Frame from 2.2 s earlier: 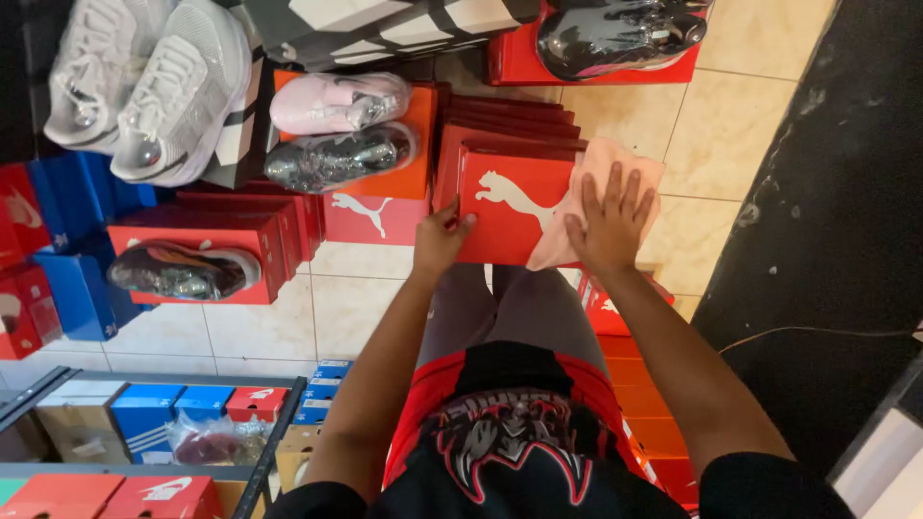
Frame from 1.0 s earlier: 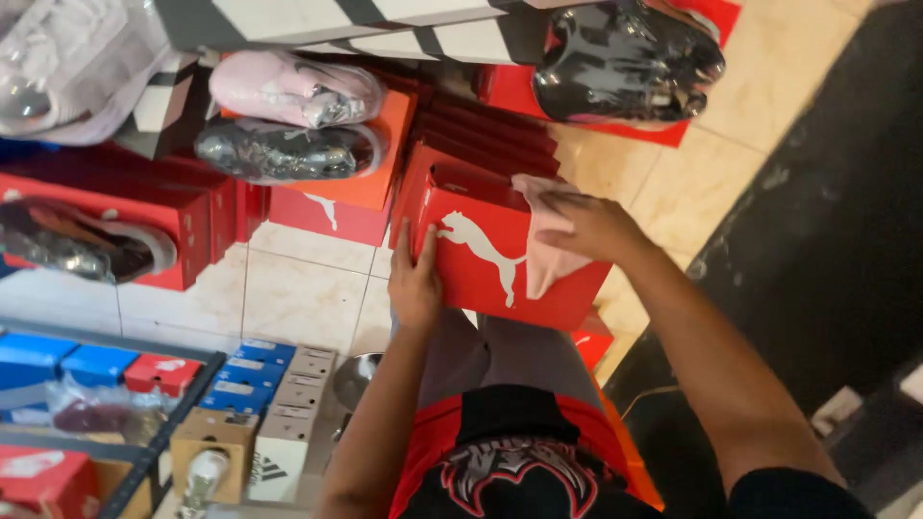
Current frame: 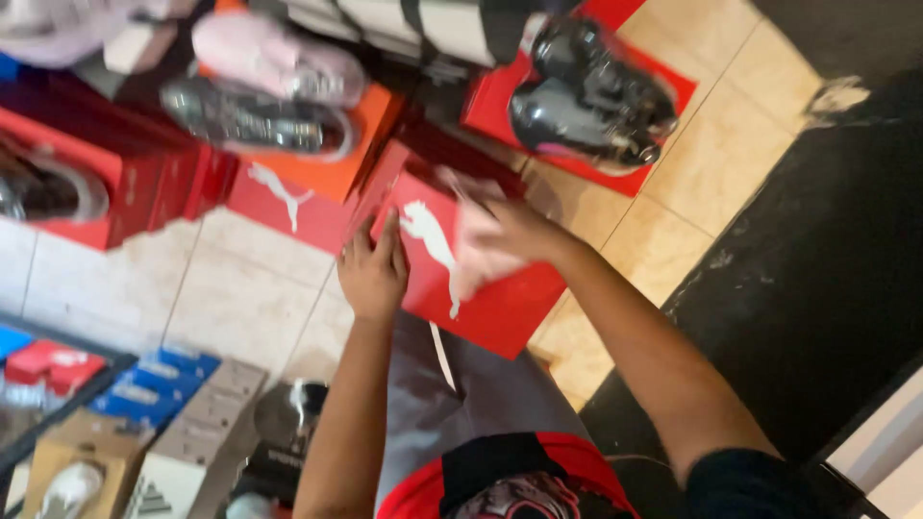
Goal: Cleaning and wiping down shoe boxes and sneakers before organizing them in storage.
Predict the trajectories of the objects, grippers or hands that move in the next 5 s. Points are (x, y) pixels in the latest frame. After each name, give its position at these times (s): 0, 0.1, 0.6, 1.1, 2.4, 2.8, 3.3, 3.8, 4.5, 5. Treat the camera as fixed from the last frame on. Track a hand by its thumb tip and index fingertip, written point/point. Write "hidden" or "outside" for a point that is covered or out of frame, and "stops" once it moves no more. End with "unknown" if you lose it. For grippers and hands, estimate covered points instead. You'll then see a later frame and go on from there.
pink cleaning cloth: (483, 238) (524, 266) (465, 234) (420, 200) (445, 240) (453, 229) (499, 231) (534, 250) (490, 219) (499, 215)
left hand: (395, 235)/(395, 209) (391, 239)/(392, 213) (385, 229)/(386, 204) (391, 226)/(391, 201) (380, 226)/(380, 203) (381, 222)/(381, 209) (378, 221)/(379, 210) (377, 221)/(378, 206) (376, 221)/(375, 205) (388, 222)/(389, 206)
right hand: (471, 245)/(473, 204) (486, 272)/(489, 216) (444, 245)/(445, 189) (389, 218)/(396, 154) (394, 253)/(407, 212) (400, 238)/(416, 196) (439, 233)/(476, 190) (485, 245)/(515, 213) (438, 222)/(452, 187) (448, 217)/(462, 179)

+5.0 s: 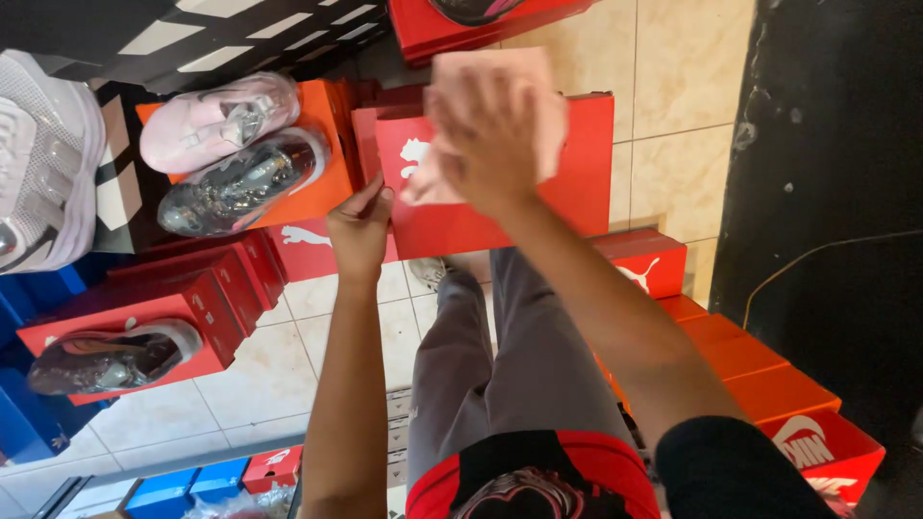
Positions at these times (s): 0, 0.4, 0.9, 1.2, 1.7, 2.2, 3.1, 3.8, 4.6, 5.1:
red Puma shoe box: (495, 176) (486, 179) (489, 175) (472, 180) (464, 194) (460, 188) (460, 187) (476, 178) (481, 161) (488, 158)
pink cleaning cloth: (493, 123) (551, 148) (555, 168) (503, 184) (554, 145) (555, 144) (551, 224) (464, 170) (366, 127) (381, 108)
left hand: (388, 191)/(381, 175) (384, 200)/(376, 183) (383, 195)/(378, 176) (362, 199)/(359, 179) (380, 183)/(348, 190) (379, 183)/(349, 190) (376, 179)/(348, 189) (352, 194)/(339, 176) (383, 145)/(359, 119) (390, 133)/(355, 95)
right hand: (442, 154)/(433, 103) (546, 144)/(523, 108) (498, 204)/(491, 153) (461, 229)/(451, 176) (556, 127)/(577, 86) (560, 121)/(556, 111) (538, 195)/(543, 184) (418, 221)/(417, 158) (478, 172)/(501, 86) (487, 173)/(510, 89)

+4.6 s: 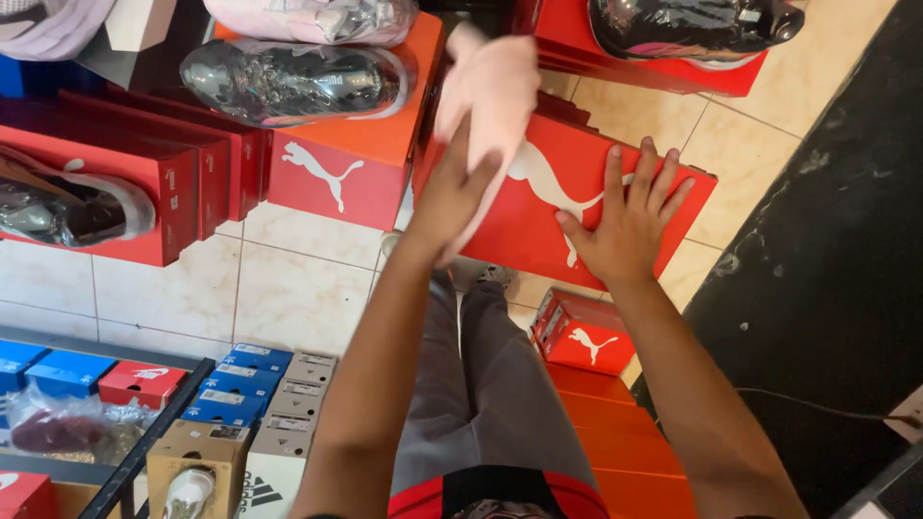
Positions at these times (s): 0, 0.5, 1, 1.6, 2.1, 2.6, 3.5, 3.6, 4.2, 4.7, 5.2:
red Puma shoe box: (565, 202) (570, 200) (560, 201) (564, 204) (565, 199) (558, 196) (536, 185) (535, 183) (544, 173) (545, 176) (548, 168)
pink cleaning cloth: (483, 123) (505, 112) (485, 104) (491, 107) (500, 93) (411, 222) (525, 267) (525, 264) (543, 283) (474, 210) (429, 164)
left hand: (500, 150)/(472, 109) (506, 140)/(483, 87) (502, 122)/(474, 86) (495, 109)/(478, 69) (514, 85)/(496, 54) (429, 256)/(438, 237) (557, 275)/(510, 266) (558, 277)/(514, 269) (581, 299)/(529, 287) (501, 222)/(459, 208) (452, 169)/(435, 138)
right hand: (558, 209)/(618, 145) (563, 213)/(622, 150) (553, 210)/(606, 149) (553, 210)/(605, 145) (556, 210)/(605, 147) (550, 209)/(599, 148) (551, 183)/(604, 147) (550, 183)/(604, 146) (553, 174)/(611, 141) (556, 174)/(615, 143) (564, 164)/(621, 144)

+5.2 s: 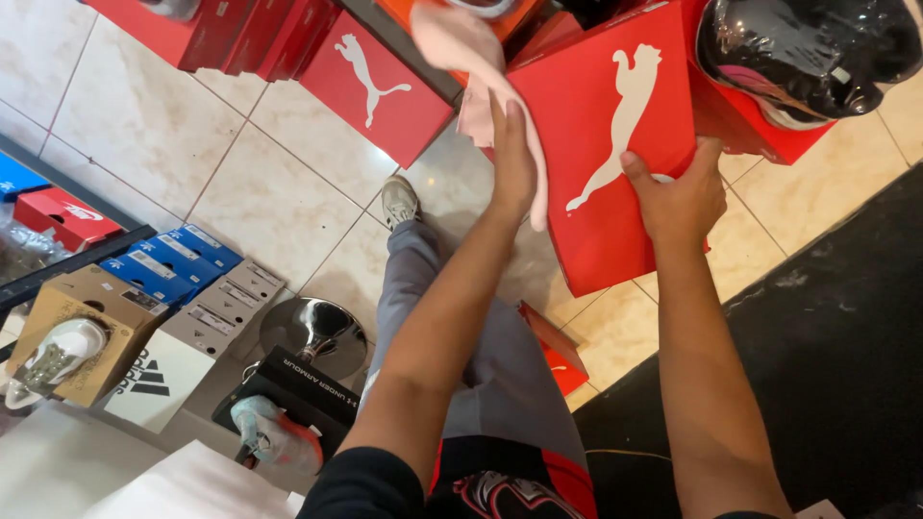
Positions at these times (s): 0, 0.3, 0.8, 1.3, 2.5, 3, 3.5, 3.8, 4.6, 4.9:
red Puma shoe box: (606, 151) (614, 145) (625, 155) (666, 166) (678, 157) (802, 188) (756, 130) (750, 108) (763, 112) (773, 88)
pink cleaning cloth: (490, 101) (540, 221) (542, 189) (608, 155) (646, 249) (799, 315) (736, 19) (843, 106) (749, 65) (796, 90)
left hand: (515, 111)/(504, 78) (569, 237)/(545, 209) (574, 218)/(540, 186) (619, 252)/(626, 224) (701, 79)/(738, 30) (749, 0)/(755, 4) outside outside outside outside
right hand: (625, 151)/(689, 150) (633, 144)/(697, 148) (644, 149)/(712, 152) (831, 228)/(871, 197) (654, 246)/(657, 249) (878, 304)/(848, 280) (610, 32)/outside (733, 55)/(749, 76) (610, 54)/(648, 38) (686, 63)/(718, 97)

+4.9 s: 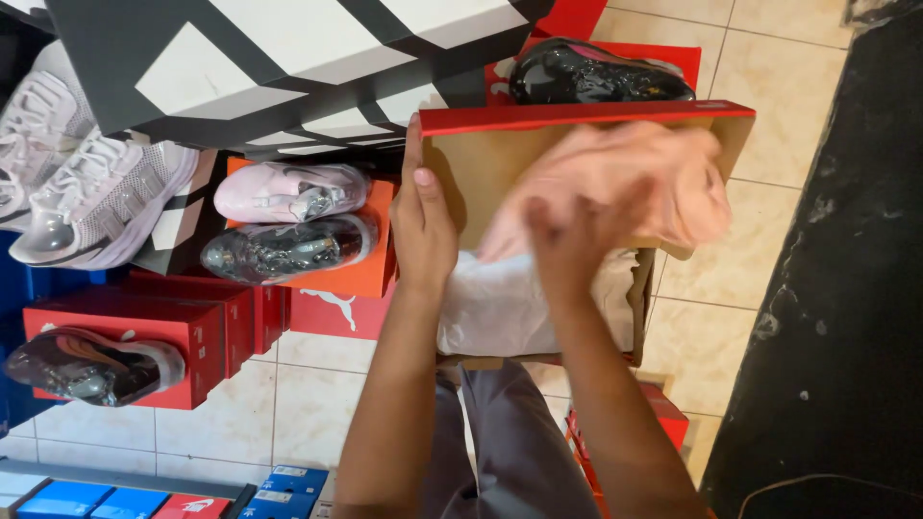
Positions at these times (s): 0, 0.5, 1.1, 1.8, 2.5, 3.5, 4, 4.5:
red Puma shoe box: (555, 238) (558, 244) (544, 244) (556, 244) (558, 248) (540, 305) (530, 248) (695, 381)
pink cleaning cloth: (613, 180) (618, 182) (584, 170) (603, 185) (555, 198) (838, 448) (639, 276) (803, 404)
left hand: (419, 172)/(412, 121) (427, 173)/(421, 122) (404, 173)/(399, 123) (411, 180)/(408, 125) (414, 182)/(411, 127) (389, 318)/(432, 299) (459, 262)/(442, 236) (630, 398)/(613, 364)
right hand: (526, 203)/(567, 206) (528, 194)/(569, 183) (473, 190)/(531, 149) (497, 210)/(573, 188) (465, 238)/(527, 200) (872, 411)/(844, 437) (641, 254)/(675, 234) (790, 392)/(790, 366)

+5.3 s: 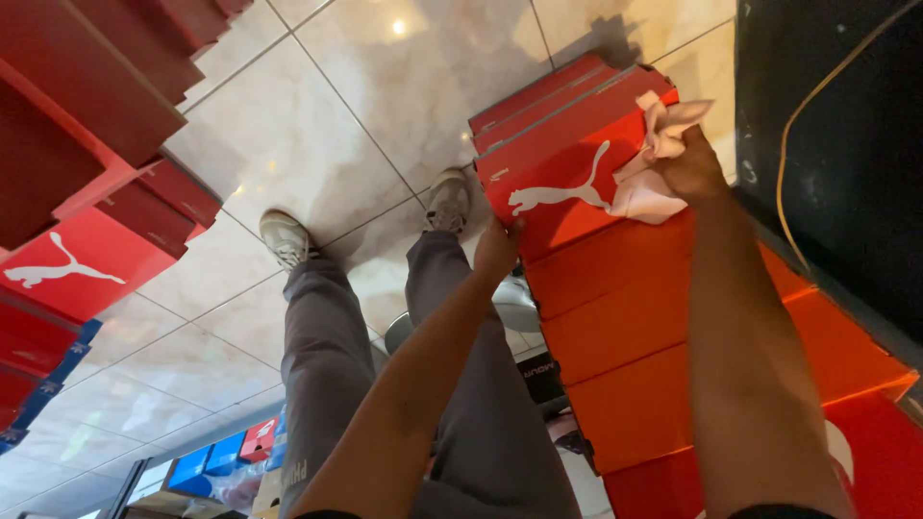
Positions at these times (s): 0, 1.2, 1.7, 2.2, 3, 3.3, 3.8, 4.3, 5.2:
red Puma shoe box: (577, 173) (606, 230) (606, 230) (606, 230) hidden hidden hidden hidden hidden
pink cleaning cloth: (659, 159) (683, 178) (389, 278) (259, 260) (144, 145) (130, 144) (122, 483) outside outside
red Puma shoe box: (79, 262) (79, 262) (79, 262) (79, 262) (108, 106) (84, 114) (74, 421) outside outside
left hand: (528, 215)/(515, 222) (497, 258)/(509, 266) outside outside (13, 105)/outside outside outside outside outside
right hand: (643, 150)/(669, 128) (680, 173)/(711, 162) (387, 283)/(402, 259) (244, 261)/(255, 215) (133, 138)/(130, 123) (109, 131)/(125, 127) (11, 395)/(67, 361) unknown

